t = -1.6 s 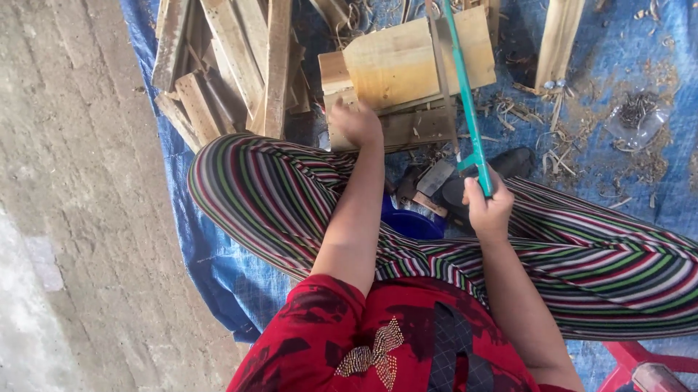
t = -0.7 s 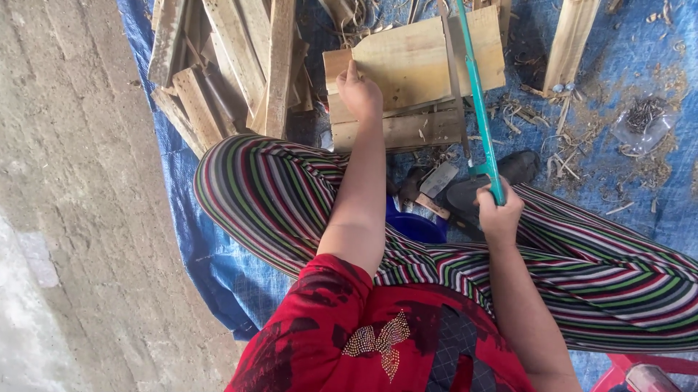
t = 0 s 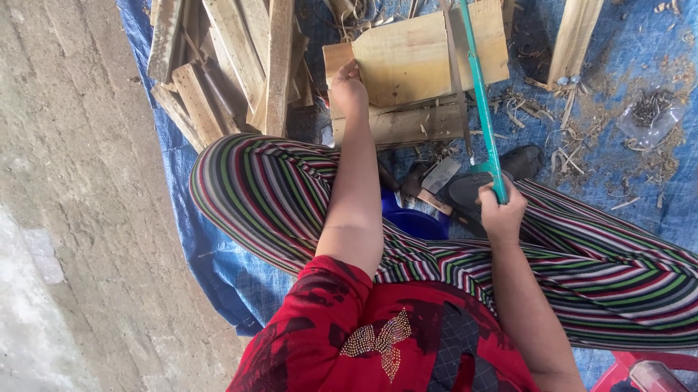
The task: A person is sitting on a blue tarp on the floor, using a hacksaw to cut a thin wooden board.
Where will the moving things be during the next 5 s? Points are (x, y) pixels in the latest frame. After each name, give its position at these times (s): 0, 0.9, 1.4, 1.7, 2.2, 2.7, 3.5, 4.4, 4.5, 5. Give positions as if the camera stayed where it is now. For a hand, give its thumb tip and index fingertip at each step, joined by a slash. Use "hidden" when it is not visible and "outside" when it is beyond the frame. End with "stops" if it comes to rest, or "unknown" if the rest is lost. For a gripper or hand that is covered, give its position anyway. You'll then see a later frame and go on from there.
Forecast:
teal hacksaw: (478, 94) (471, 94) (457, 96) (459, 88) (456, 76) (440, 22) (445, 21) (466, 32) (466, 48) (475, 65)
wooden piece with clipped corners: (401, 59) (401, 63) (398, 63) (400, 58) (385, 62) (384, 60) (390, 58) (397, 57) (400, 56) (417, 86)
left hand: (352, 75)/(356, 61) (360, 82)/(359, 71) (360, 83)/(356, 73) (372, 68)/(340, 51) (438, 43)/(426, 12) (436, 53)/(425, 21) (437, 57)/(426, 21) (435, 56)/(430, 23) (438, 54)/(432, 24) (427, 65)/(412, 47)
right hand: (486, 191)/(484, 189) (479, 189)/(488, 175) (467, 193)/(478, 171) (465, 189)/(476, 172) (463, 184)/(476, 164) (452, 113)/(468, 88) (453, 116)/(468, 92) (463, 125)/(474, 104) (462, 150)/(474, 129) (466, 173)/(481, 143)

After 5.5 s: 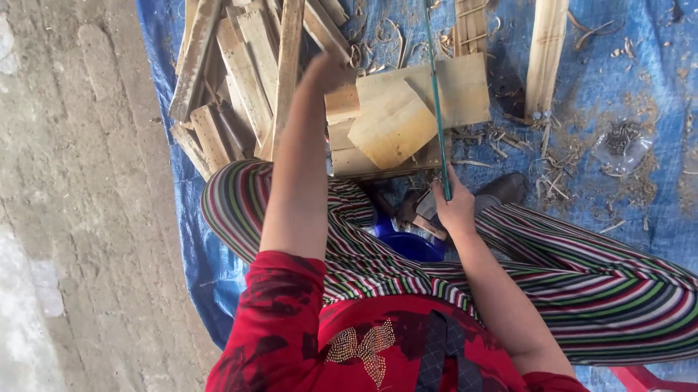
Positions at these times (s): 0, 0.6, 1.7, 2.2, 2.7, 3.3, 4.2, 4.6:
teal hacksaw: (436, 96) (439, 97) (443, 98) (429, 96) (437, 97) (433, 85) (439, 108) (431, 81)
wooden piece with clipped corners: (393, 124) (390, 114) (289, 62) (267, 60) stops
thin rectangular wooden board: (438, 94) (438, 94) (438, 94) (438, 94) (402, 91) (407, 91) stops
left hand: (352, 76)/(342, 68) (376, 104)/(368, 95) (294, 79)/(286, 89) (392, 74)/(385, 48) (406, 77)/(400, 53) (409, 78)/(400, 54) (413, 74)/(406, 55) (415, 78)/(406, 58)
right hand: (436, 185)/(449, 162) (439, 180)/(452, 166) (441, 174)/(452, 163) (438, 170)/(449, 155) (441, 174)/(450, 161) (432, 160)/(443, 142) (443, 202)/(450, 183) (428, 154)/(440, 137)

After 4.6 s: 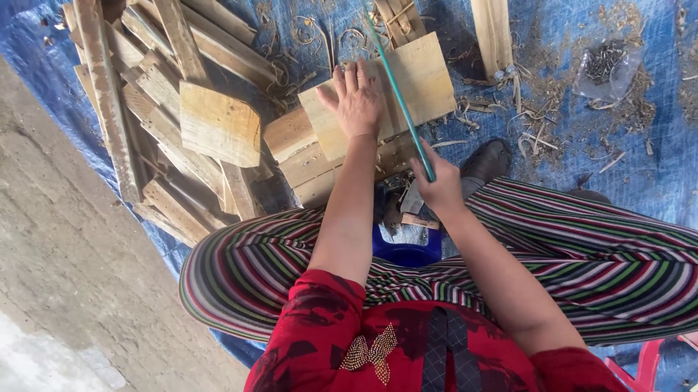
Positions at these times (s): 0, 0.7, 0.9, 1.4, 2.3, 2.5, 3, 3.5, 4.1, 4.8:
teal hacksaw: (393, 85) (394, 78) (393, 87) (401, 99) (418, 118) stops
right hand: (413, 164)/(421, 140) (411, 158)/(414, 131) (411, 167)/(414, 138) (420, 179)/(424, 156) (445, 206)/(449, 187) stops

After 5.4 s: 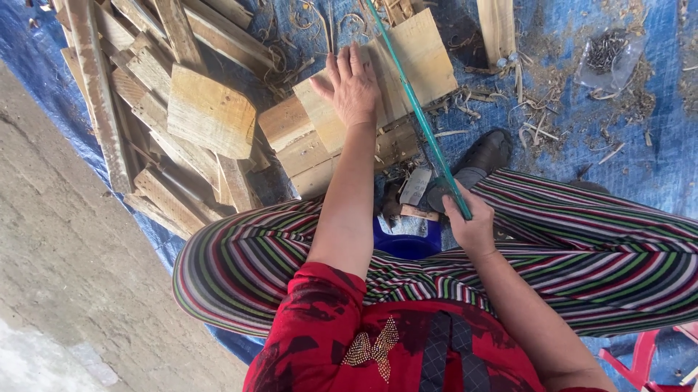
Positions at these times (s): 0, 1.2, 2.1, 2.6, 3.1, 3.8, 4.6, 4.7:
teal hacksaw: (416, 107) (398, 85) (410, 88) (413, 98) (406, 79) (410, 93) (406, 90) (410, 100)
right hand: (446, 201)/(452, 181) (427, 168)/(430, 138) (438, 176)/(441, 159) (436, 187)/(439, 171) (430, 161)/(433, 139) (435, 176)/(438, 152) (432, 171)/(434, 146) (437, 181)/(439, 158)

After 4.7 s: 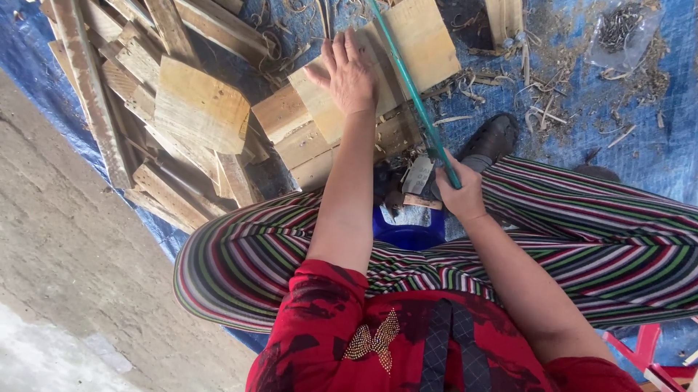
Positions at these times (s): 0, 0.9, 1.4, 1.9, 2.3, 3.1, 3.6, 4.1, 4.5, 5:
teal hacksaw: (410, 89) (398, 49) (411, 82) (395, 63) (401, 63) (392, 86) (395, 92) (396, 95) (400, 102) (375, 73)
thin rectangular wooden board: (374, 68) (375, 66) (376, 67) (373, 67) (371, 67) (356, 75) stops
left hand: (361, 52)/(348, 30) (366, 53)/(350, 27) (364, 53)/(350, 29) (361, 54)/(347, 29) (360, 54)/(345, 29) (346, 57)/(332, 37) (345, 58)/(331, 35) (346, 56)/(329, 33) (344, 57)/(331, 35) (345, 58)/(333, 39)
right hand: (439, 173)/(441, 150) (417, 116)/(420, 99) (439, 171)/(441, 148) (418, 139)/(422, 113) (416, 139)/(420, 115) (422, 164)/(426, 142) (427, 172)/(429, 150) (429, 174)/(432, 152) (433, 182)/(438, 160) (404, 146)/(405, 118)

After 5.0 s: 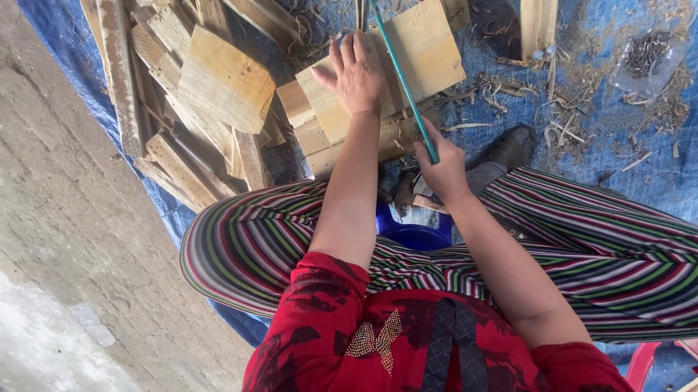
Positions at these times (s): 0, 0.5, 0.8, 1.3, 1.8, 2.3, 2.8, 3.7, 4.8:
teal hacksaw: (399, 72) (405, 83) (400, 62) (409, 61) (409, 75) (408, 82) (408, 82) (412, 50) (419, 60)
left hand: (370, 54)/(359, 34) (370, 56)/(360, 35) (371, 60)/(359, 34) (371, 52)/(360, 32) (365, 56)/(363, 30) (375, 62)/(358, 37) (379, 73)/(357, 47) (384, 72)/(362, 45) (385, 72)/(360, 46)
right hand: (419, 147)/(423, 120) (431, 163)/(431, 135) (422, 139)/(422, 110) (426, 134)/(430, 113) (443, 177)/(448, 157) (441, 175)/(444, 153) (438, 176)/(444, 153) (440, 148)/(448, 129) (438, 159)/(442, 142)

